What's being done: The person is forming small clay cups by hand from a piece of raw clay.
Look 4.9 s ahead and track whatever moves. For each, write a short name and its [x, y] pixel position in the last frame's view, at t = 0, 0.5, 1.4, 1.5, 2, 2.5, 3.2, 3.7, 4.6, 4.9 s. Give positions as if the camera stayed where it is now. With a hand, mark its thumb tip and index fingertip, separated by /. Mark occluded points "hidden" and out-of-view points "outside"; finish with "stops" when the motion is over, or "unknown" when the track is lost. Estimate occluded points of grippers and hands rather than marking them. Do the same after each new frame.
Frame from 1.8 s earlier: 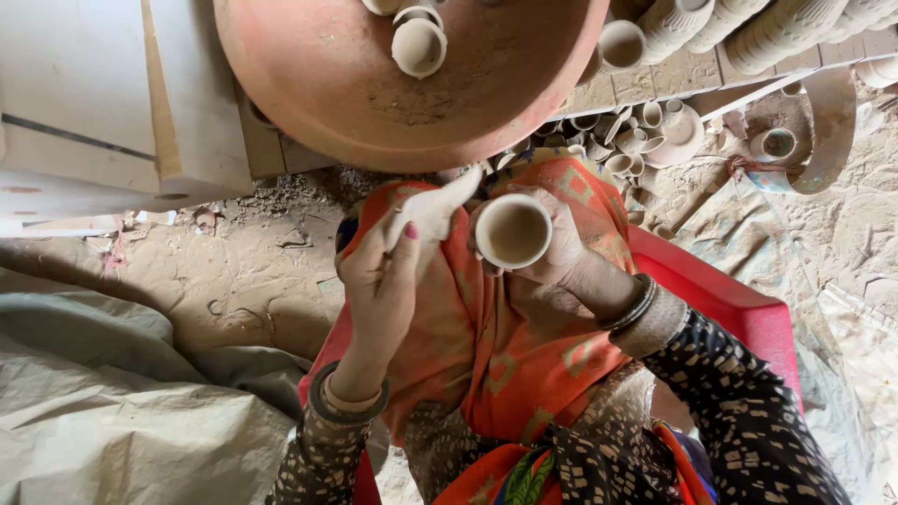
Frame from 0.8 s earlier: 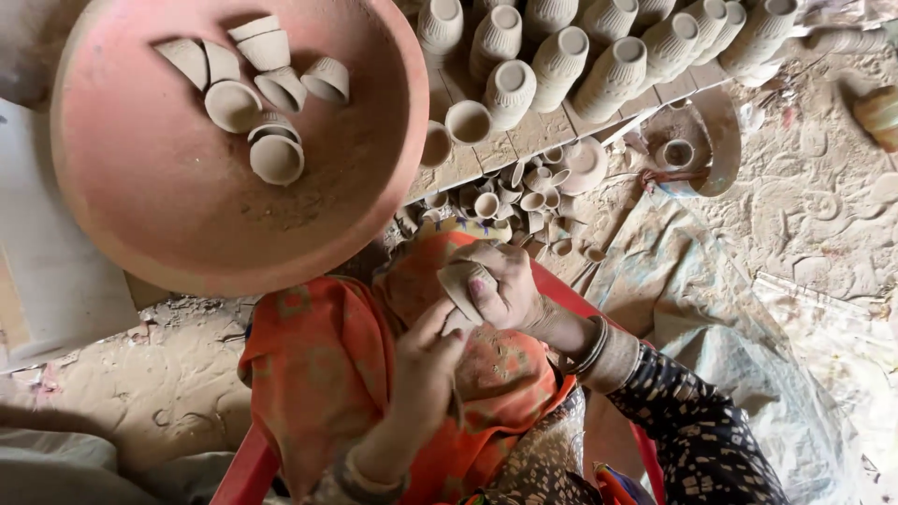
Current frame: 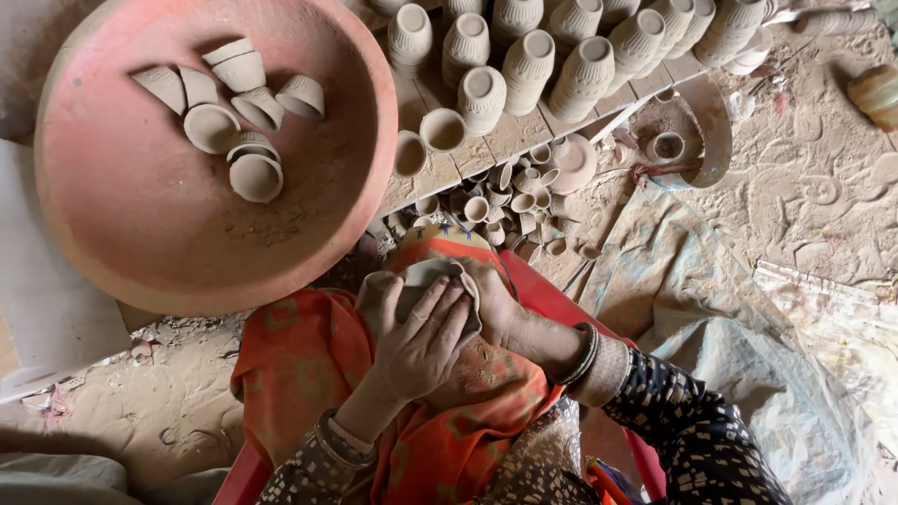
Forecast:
small clay cup: [466, 295] [461, 282] [475, 278] [465, 268] [464, 258] [463, 250] [485, 292] [481, 301] [451, 280] [482, 293]
worn sandpaper piece: [418, 285] [450, 303] [464, 294] [407, 289] [427, 267] [429, 247] [481, 337] [484, 354] [453, 337] [460, 314]
left hand: [468, 329]/[462, 296] [464, 316]/[466, 294] [477, 308]/[484, 298] [465, 299]/[464, 293] [463, 288]/[462, 280] [453, 269]/[456, 262] [494, 309]/[493, 304] [495, 316]/[493, 315] [456, 289]/[460, 282] [482, 314]/[485, 313]
right hand: [459, 264]/[438, 263] [477, 259]/[445, 266] [481, 260]/[451, 251] [456, 260]/[459, 238] [471, 227]/[448, 230] [477, 219]/[454, 219] [486, 261]/[464, 241] [482, 268]/[460, 256] [467, 261]/[446, 261] [484, 262]/[464, 263]

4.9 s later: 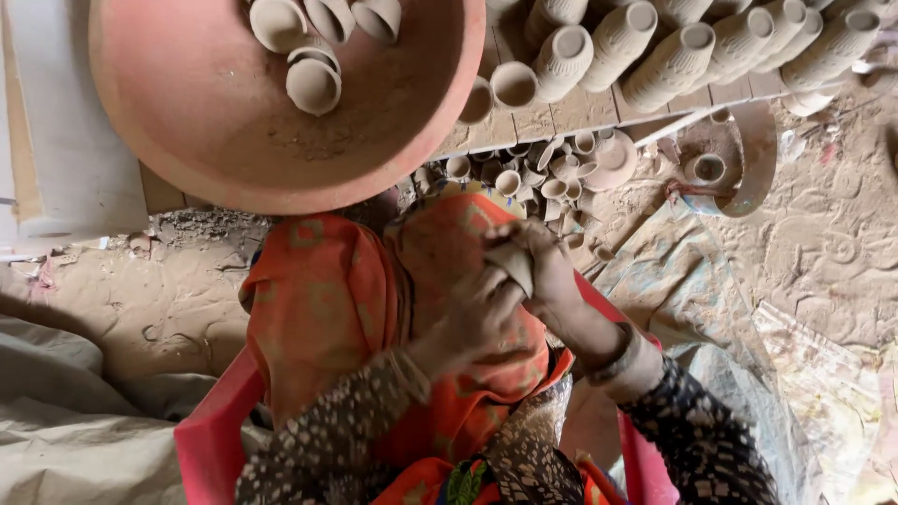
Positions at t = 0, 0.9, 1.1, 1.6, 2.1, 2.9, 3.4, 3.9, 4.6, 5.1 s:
small clay cup: [512, 265] [514, 271] [515, 242] [526, 239] [504, 236] [497, 230] [532, 248] [527, 246] [527, 250] [519, 254]
worn sandpaper piece: [491, 278] [505, 309] [494, 244] [421, 276] [417, 280] [406, 261] [411, 261] [415, 264] [404, 273] [458, 270]
left hand: [513, 283]/[516, 282] [524, 283]/[519, 290] [512, 275]/[507, 268] [418, 246]/[421, 233] [399, 252]/[412, 247] [393, 267]/[408, 266] [379, 268]/[400, 241] [396, 289]/[412, 296] [357, 276]/[377, 253] [522, 322]/[523, 276]
right hand: [522, 235]/[502, 231] [522, 234]/[509, 230] [524, 204]/[515, 206] [550, 208]/[497, 214] [531, 224]/[497, 197] [476, 258]/[490, 227] [556, 193]/[493, 229] [549, 198]/[503, 220] [561, 208]/[522, 217] [533, 216]/[500, 231]

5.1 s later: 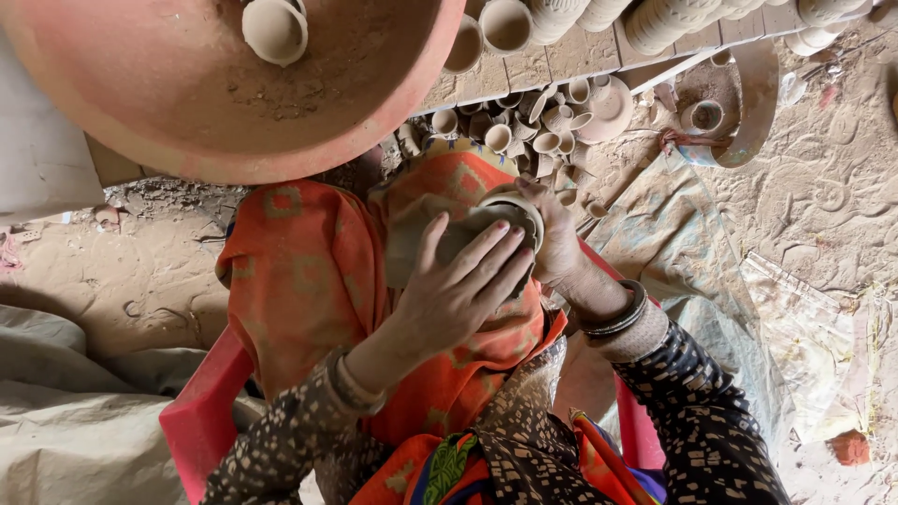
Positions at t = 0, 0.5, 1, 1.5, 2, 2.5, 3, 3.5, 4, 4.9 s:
small clay cup: [515, 222] [510, 237] [515, 227] [535, 223] [522, 230] [509, 241] [504, 238] [493, 247] [504, 230] [515, 233]
worn sandpaper piece: [452, 241] [490, 257] [480, 248] [383, 237] [442, 226] [474, 246] [504, 268] [469, 260] [507, 265] [488, 273]
left hand: [519, 295]/[522, 247] [500, 283]/[506, 260] [485, 269]/[502, 251] [384, 261]/[394, 237] [537, 299]/[532, 240] [505, 276]/[505, 255] [520, 277]/[520, 239] [497, 291]/[492, 261] [519, 274]/[517, 238] [514, 282]/[521, 274]
right hand: [530, 181]/[495, 197] [523, 205]/[489, 225] [512, 207]/[503, 199] [552, 182]/[509, 218] [502, 231]/[498, 214] [515, 225]/[495, 224] [506, 227]/[496, 217] [498, 224]/[485, 228] [501, 228]/[508, 207] [536, 209]/[503, 210]

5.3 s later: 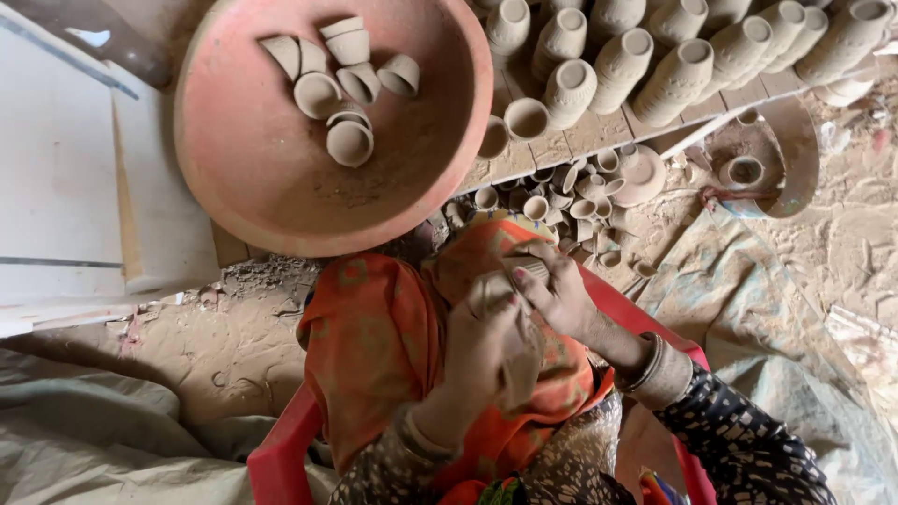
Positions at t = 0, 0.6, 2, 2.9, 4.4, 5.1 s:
small clay cup: [525, 275] [542, 297] [573, 238] [517, 282] [553, 283] [547, 288]
worn sandpaper piece: [511, 325] [524, 335] [430, 303] [450, 304] [533, 291] [539, 312]
left hand: [530, 329]/[528, 310] [538, 344]/[544, 321] [409, 299]/[438, 285] [421, 306]/[445, 283] [570, 320]/[566, 286] [570, 339]/[567, 302]
right hand: [521, 274]/[513, 255] [546, 278]/[529, 275] [565, 251]/[579, 216] [526, 279]/[521, 246] [563, 247]/[525, 268] [543, 274]/[540, 264]

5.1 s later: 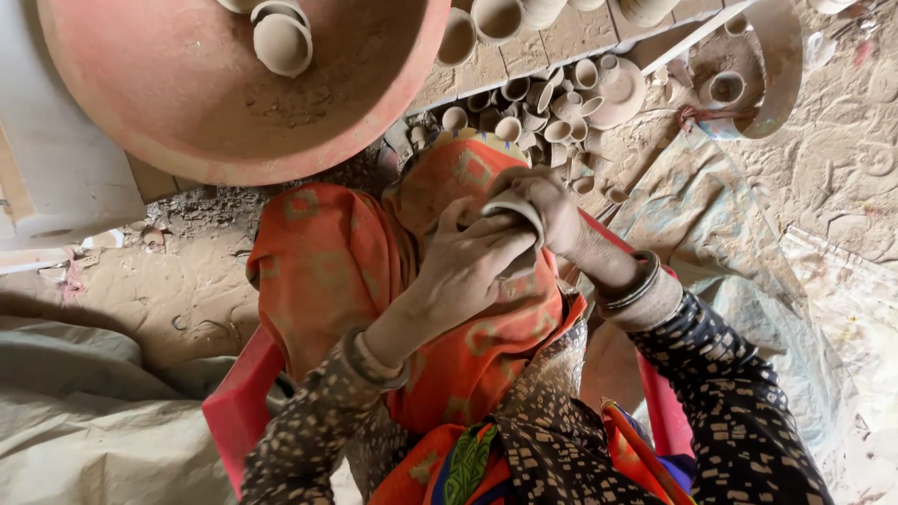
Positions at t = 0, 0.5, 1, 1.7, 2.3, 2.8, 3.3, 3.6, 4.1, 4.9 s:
small clay cup: [514, 220] [547, 220] [510, 237] [543, 215] [467, 194] [466, 206] [472, 207] [452, 226] [460, 205] [479, 218]
worn sandpaper piece: [502, 244] [475, 233] [493, 257] [375, 225] [433, 244] [411, 214] [422, 163] [412, 187] [411, 203] [437, 201]
left hand: [534, 271]/[533, 232] [492, 270]/[500, 236] [526, 276]/[533, 242] [386, 240]/[402, 207] [423, 230]/[418, 187] [416, 230]/[412, 183] [444, 203]/[441, 157] [417, 199]/[423, 164] [413, 238]/[419, 196] [464, 242]/[452, 206]
right hand: [509, 206]/[507, 195] [546, 208]/[523, 225] [506, 204]/[486, 219] [514, 225]/[506, 219] [494, 182]/[464, 178] [486, 235]/[474, 217] [480, 233]/[468, 220] [470, 250]/[456, 237] [473, 241]/[464, 223] [487, 247]/[481, 240]

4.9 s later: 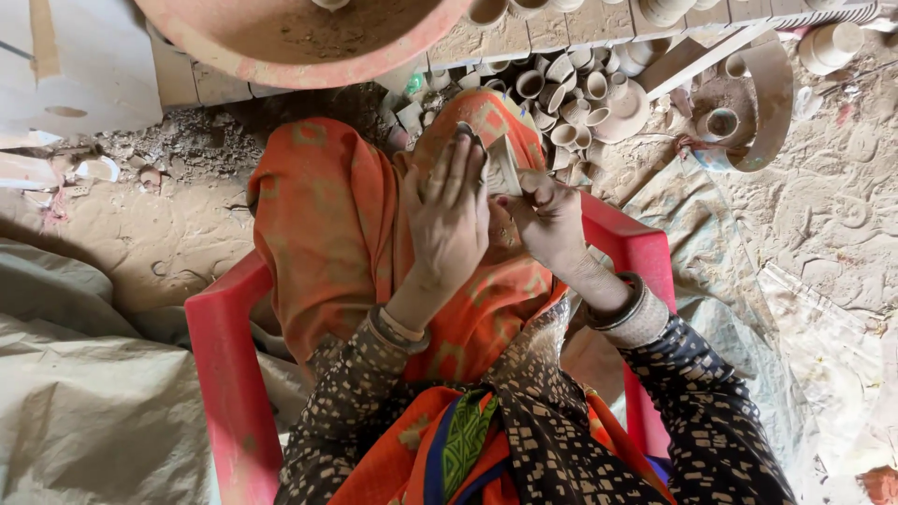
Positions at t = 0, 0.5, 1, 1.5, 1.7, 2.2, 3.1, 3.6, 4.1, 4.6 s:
small clay cup: [501, 168] [489, 182] [512, 199] [497, 195] [490, 198] [496, 195] [490, 198] [497, 194] [504, 188] [508, 183]
worn sandpaper piece: [466, 144] [426, 167] [466, 185] [462, 171] [440, 177] [451, 171] [445, 183] [443, 194] [452, 163] [456, 183]
left hand: [484, 189]/[479, 151] [429, 196]/[431, 162] [515, 220]/[503, 177] [493, 204]/[484, 188] [442, 196]/[450, 168] [480, 213]/[470, 173] [450, 209]/[458, 181] [449, 222]/[454, 177] [492, 214]/[472, 173] [512, 232]/[489, 196]
right hand: [503, 199]/[500, 189] [502, 214]/[497, 197] [520, 202]/[512, 204] [502, 225]/[497, 217] [508, 227]/[497, 211] [502, 226]/[494, 209] [499, 233]/[488, 210] [510, 230]/[506, 203] [506, 220]/[502, 203] [512, 209]/[506, 205]

